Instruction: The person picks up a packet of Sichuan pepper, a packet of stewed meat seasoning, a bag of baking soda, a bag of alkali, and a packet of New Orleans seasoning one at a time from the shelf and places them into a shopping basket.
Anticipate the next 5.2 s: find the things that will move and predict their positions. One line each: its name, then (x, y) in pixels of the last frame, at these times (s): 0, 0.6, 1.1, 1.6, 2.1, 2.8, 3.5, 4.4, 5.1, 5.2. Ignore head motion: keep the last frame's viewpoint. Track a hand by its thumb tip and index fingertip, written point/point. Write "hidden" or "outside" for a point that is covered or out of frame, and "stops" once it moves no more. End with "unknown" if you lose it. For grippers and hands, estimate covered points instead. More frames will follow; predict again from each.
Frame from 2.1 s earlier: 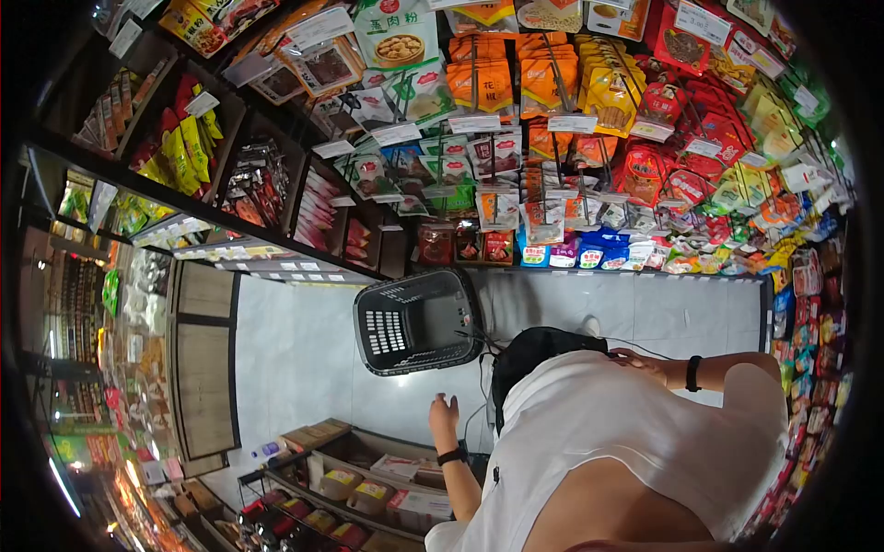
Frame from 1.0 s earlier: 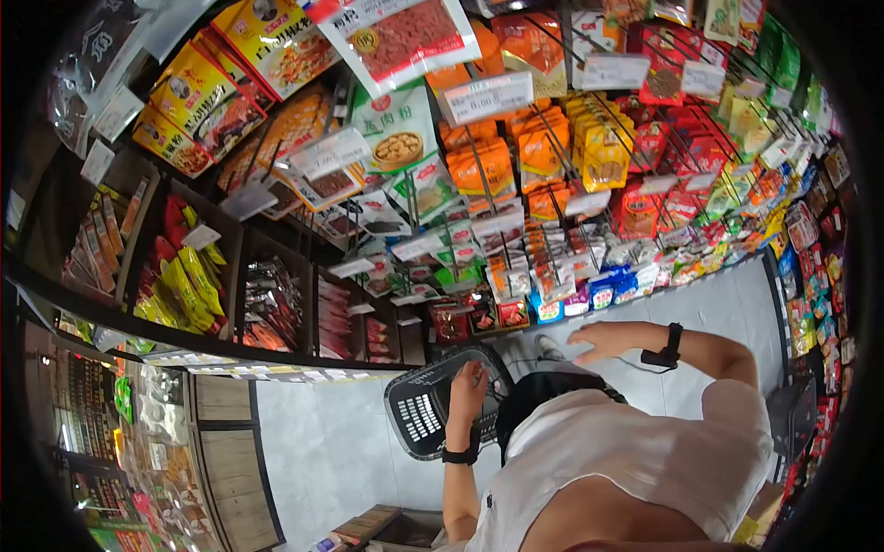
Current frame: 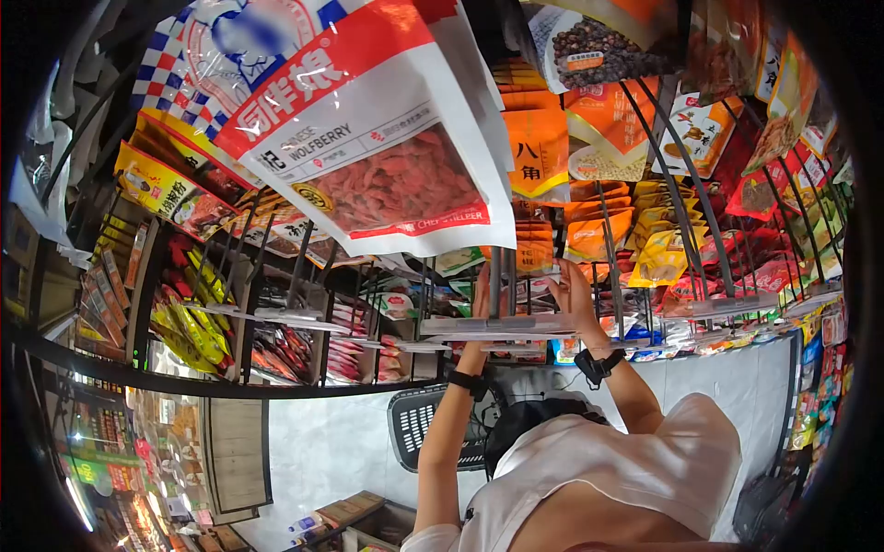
orange Sichuan pepper packet: (525, 251) (525, 281) (521, 347) (507, 432) (423, 500) (389, 533) (437, 510) (459, 445) (512, 465) (512, 465)
left hand: (491, 295)/(484, 274) (502, 310)/(499, 300) (492, 354)/(488, 338) (484, 410)/(480, 402) (440, 465)/(434, 449) (417, 498)/(410, 491) (457, 488)/(453, 480) (443, 426)/(445, 419) (496, 412)/(501, 406) (516, 415)/(522, 406)
right hand: (552, 279)/(557, 262) (554, 297)/(563, 292) (551, 348)/(556, 340) (542, 403)/(547, 397) (468, 449)/(466, 438) (438, 480)/(433, 471) (480, 469)/(477, 462) (454, 419)/(455, 411) (497, 392)/(496, 384) (507, 390)/(507, 383)

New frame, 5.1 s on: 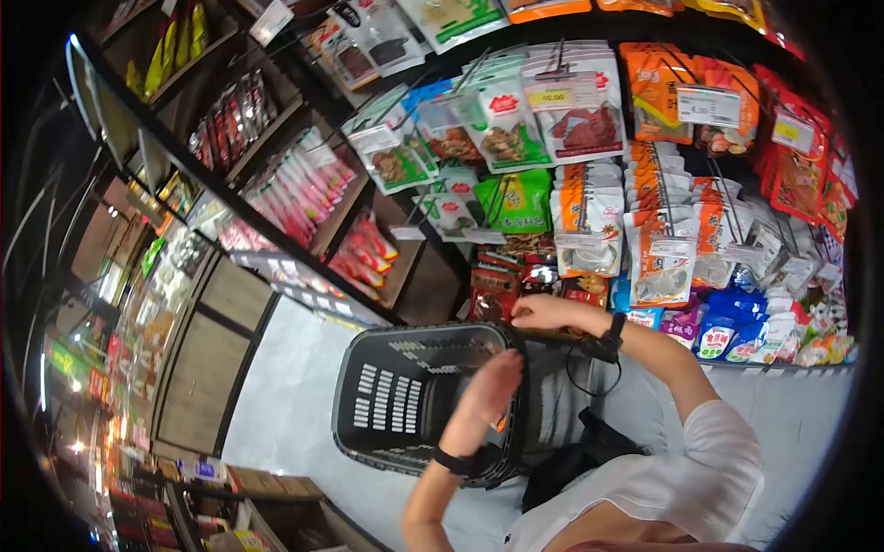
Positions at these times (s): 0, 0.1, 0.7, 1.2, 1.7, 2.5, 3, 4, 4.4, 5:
left hand: (501, 358)/(515, 352) (539, 363)/(555, 352) (564, 385)/(563, 375) (568, 420)/(562, 406) (563, 452)/(561, 441) (658, 412)/(656, 408) (683, 305)/(682, 302) (623, 307)/(622, 301) (599, 301)/(598, 290) (619, 301)/(616, 290)
right hand: (513, 326)/(514, 317) (533, 334)/(535, 327) (508, 345)/(512, 324) (502, 342)/(498, 349) (629, 391)/(633, 387) (678, 391)/(672, 390) (723, 354)/(718, 354) (584, 430)/(582, 430) (679, 389)/(673, 389) (686, 303)/(688, 294)

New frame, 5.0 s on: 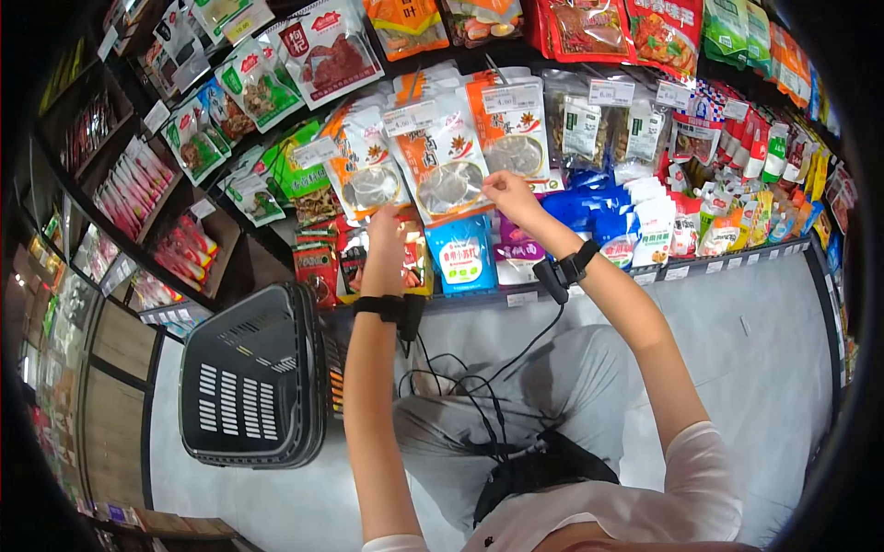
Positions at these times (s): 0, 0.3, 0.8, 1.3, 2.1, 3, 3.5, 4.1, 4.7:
white and orange stewed meat seasoning packet: (442, 163) (438, 162) (446, 166) (447, 186) (438, 268) (77, 330) (212, 356) (270, 392) (301, 429)
left hand: (396, 212)/(395, 205) (426, 199)/(407, 189) (413, 189)/(407, 192) (405, 208)/(401, 208) (406, 291)/(402, 284) (71, 356)/(67, 351) (199, 373)/(198, 373) (240, 389)/(245, 387) (262, 418)/(268, 416)
right hand: (482, 191)/(485, 185) (472, 175)/(487, 170) (473, 170)/(485, 173) (475, 194)/(483, 189) (472, 269)/(465, 252) (111, 301)/(108, 281) (228, 344)/(230, 334) (276, 369)/(289, 364) (287, 390)/(297, 381)

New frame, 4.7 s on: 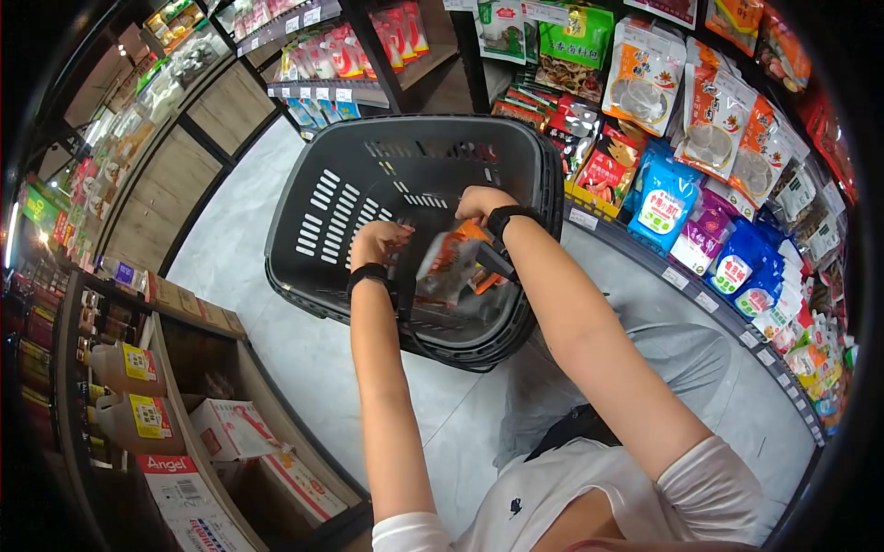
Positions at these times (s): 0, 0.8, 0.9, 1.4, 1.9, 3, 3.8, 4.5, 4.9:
black plastic shopping basket: (414, 237) (423, 210) (423, 212) (425, 219) (425, 219) (418, 281) (409, 267) stops
white and orange stewed meat seasoning packet: (450, 265) (449, 303) stops
left hand: (406, 231)/(412, 232) (420, 186)/(425, 190) (429, 182)/(435, 187) (402, 194)/(410, 196) (385, 170)/(398, 172) (409, 433)/(398, 396) (722, 166)/(719, 160) (696, 114)/(687, 110) (701, 115)/(700, 117)
right hand: (460, 217)/(471, 215) (499, 151)/(507, 147) (519, 154)/(522, 142) (526, 242)/(532, 213) (543, 283)/(528, 226) (584, 359)/(568, 332) (780, 231)/(774, 230) (738, 137)/(745, 137) (735, 136)/(737, 132)

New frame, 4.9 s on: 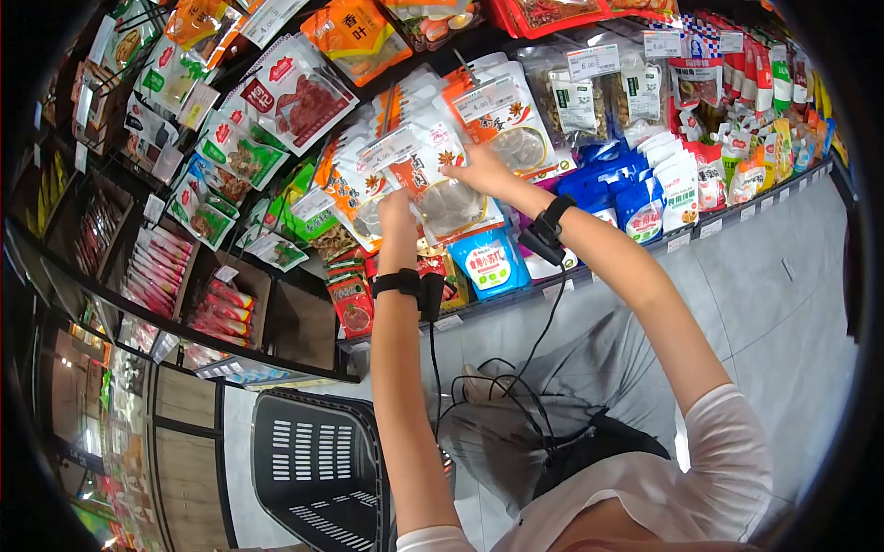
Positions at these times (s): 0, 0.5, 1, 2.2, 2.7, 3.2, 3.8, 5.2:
white and orange stewed meat seasoning packet: (437, 186) (432, 200) (448, 252) (207, 461) (310, 452) (360, 465) (372, 483) hidden
left hand: (409, 192)/(411, 192) (406, 219)/(403, 220) (430, 283)/(416, 265) (207, 481)/(203, 477) (291, 458)/(296, 457) (331, 470)/(337, 477) (330, 462)/(335, 467) (502, 201)/(483, 188)
right hand: (445, 171)/(451, 157) (443, 191)/(447, 177) (469, 248)/(471, 231) (208, 456)/(200, 439) (308, 440)/(307, 433) (346, 442)/(361, 430) (334, 442)/(342, 431) (574, 181)/(568, 188)

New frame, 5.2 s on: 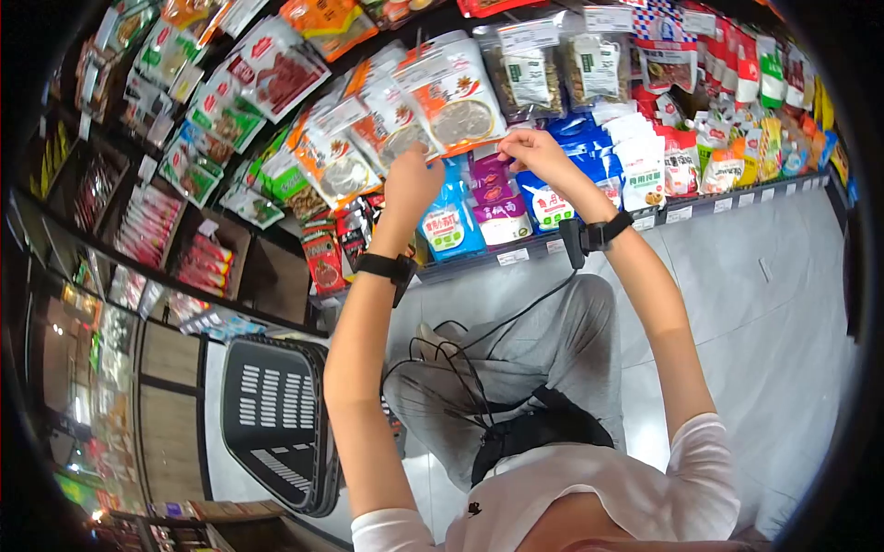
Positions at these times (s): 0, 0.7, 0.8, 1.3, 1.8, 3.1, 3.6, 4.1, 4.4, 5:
white and orange tea egg seasoning packet: (454, 99) (454, 99) (454, 99) (454, 99) (454, 99) (452, 118) (461, 149) (261, 249) (185, 349) (267, 391)
left hand: (436, 163)/(421, 151) (477, 338)/(474, 334) (453, 331)/(449, 332) (379, 232)/(379, 238) (475, 187)/(472, 173) (406, 131)/(404, 129) (419, 178)/(410, 177) (249, 281)/(245, 279) (188, 366)/(189, 365) (260, 415)/(261, 412)
right hand: (503, 146)/(500, 152) (504, 125)/(500, 131) (494, 134)/(490, 139) (459, 158)/(454, 164) (515, 101)/(512, 104) (472, 128)/(472, 122) (493, 183)/(489, 162) (295, 284)/(285, 251) (211, 362)/(202, 345) (278, 386)/(282, 374)

